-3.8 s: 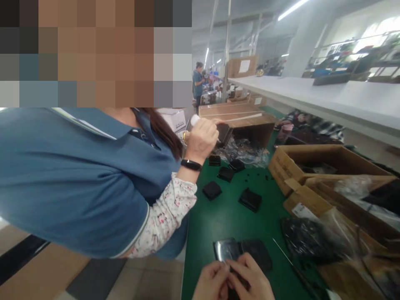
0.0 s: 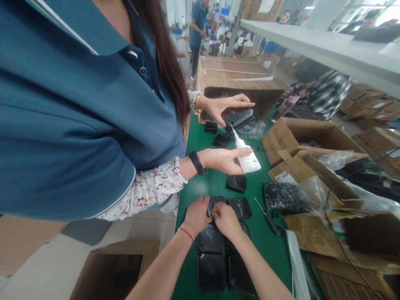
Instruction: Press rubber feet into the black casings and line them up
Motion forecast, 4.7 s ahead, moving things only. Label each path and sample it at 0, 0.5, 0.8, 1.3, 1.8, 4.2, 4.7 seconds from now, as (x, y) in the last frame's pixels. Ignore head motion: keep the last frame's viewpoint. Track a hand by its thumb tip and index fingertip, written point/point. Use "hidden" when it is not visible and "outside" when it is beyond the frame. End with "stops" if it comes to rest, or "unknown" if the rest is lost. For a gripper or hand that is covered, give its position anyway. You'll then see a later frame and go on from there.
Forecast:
left hand: (206, 218)/(209, 202) (206, 212)/(204, 209) (206, 227)/(212, 241) (218, 237)/(222, 250) (240, 238)/(234, 245) (238, 218)/(235, 199) (238, 216)/(234, 200)
right hand: (216, 214)/(212, 216) (224, 218)/(220, 220) (205, 253)/(195, 239) (223, 251)/(218, 260) (241, 238)/(236, 238) (243, 210)/(240, 213) (244, 211)/(240, 213)

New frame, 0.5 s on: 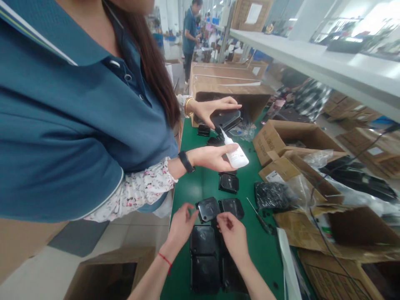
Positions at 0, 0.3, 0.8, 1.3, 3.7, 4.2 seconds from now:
left hand: (198, 214)/(196, 211) (197, 228)/(203, 243) (208, 237)/(213, 250) (230, 237)/(225, 245) (229, 219)/(227, 200) (230, 216)/(226, 201)
right hand: (215, 218)/(212, 221) (196, 254)/(186, 241) (213, 251)/(209, 261) (230, 237)/(226, 238) (234, 210)/(232, 213) (235, 211)/(232, 213)

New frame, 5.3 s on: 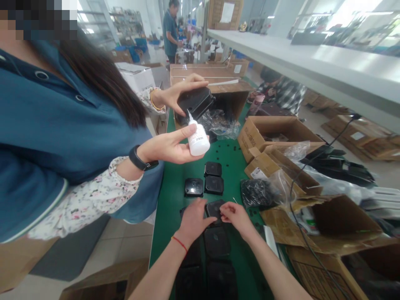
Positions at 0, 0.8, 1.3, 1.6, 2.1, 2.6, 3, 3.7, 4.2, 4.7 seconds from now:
left hand: (215, 217)/(209, 206) (166, 254)/(169, 249) (174, 271)/(177, 242) stops
right hand: (217, 207)/(220, 212) (198, 255)/(194, 256) (195, 255)/(192, 253) (188, 259)/(185, 262) (180, 263)/(174, 273) (180, 262)/(174, 270) (181, 264)/(174, 272) (180, 259)/(173, 260) (183, 263)/(177, 273) (184, 263)/(177, 270)

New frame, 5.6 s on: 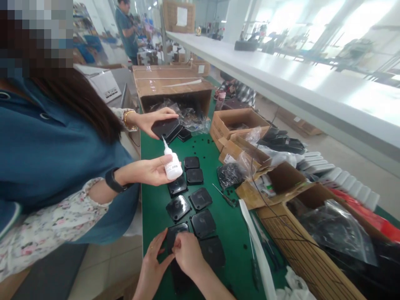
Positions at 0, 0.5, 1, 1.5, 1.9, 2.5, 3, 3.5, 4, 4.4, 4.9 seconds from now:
small black rubber foot: hidden hidden hidden (205, 158) (204, 170) (182, 278) (175, 299) hidden hidden hidden hidden
left hand: (171, 252)/(166, 233) (166, 244)/(162, 234) (169, 235)/(164, 228) (132, 111)/(142, 117) (153, 250)/(160, 250) (157, 279)/(159, 274) outside/(172, 278) outside/(171, 276) outside/(171, 274) stops
right hand: (177, 250)/(172, 250) (228, 217)/(223, 218) (232, 190)/(229, 192) (207, 162)/(206, 157) (204, 169)/(205, 167) (183, 273)/(188, 268) (179, 297)/outside (180, 296)/outside (180, 294)/outside (181, 294)/outside (183, 290)/outside

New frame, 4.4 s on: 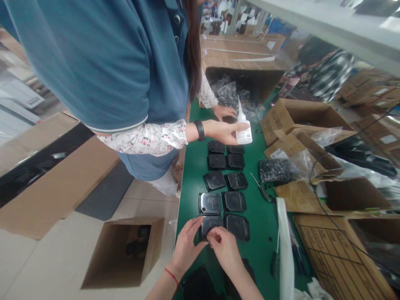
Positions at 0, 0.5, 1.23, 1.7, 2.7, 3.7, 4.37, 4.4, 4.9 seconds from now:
black-handled screwdriver: (261, 188) (261, 188) (261, 188) (261, 188) (263, 191) (249, 178) (253, 179) stops
left hand: (203, 239)/(204, 218) (201, 238)/(205, 218) (200, 238)/(205, 218) (200, 239)/(205, 219) (210, 236)/(207, 213) (231, 187)/(230, 169) (231, 178)/(236, 170) (232, 180)/(236, 170) (232, 187)/(235, 171)
right hand: (210, 235)/(208, 240) (213, 233)/(206, 238) (211, 232)/(203, 235) (211, 232)/(202, 234) (277, 205)/(274, 202) (251, 163)/(248, 180) (230, 171)/(231, 182) (235, 169)/(234, 181) (261, 161)/(254, 176)

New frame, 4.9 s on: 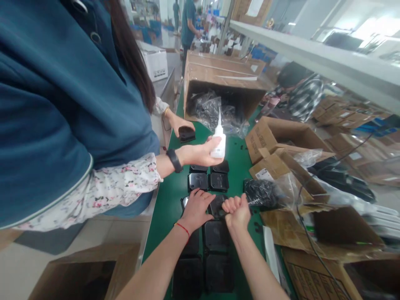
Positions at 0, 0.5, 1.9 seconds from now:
left hand: (213, 217)/(216, 197) (210, 213)/(216, 198) (186, 216)/(185, 198)

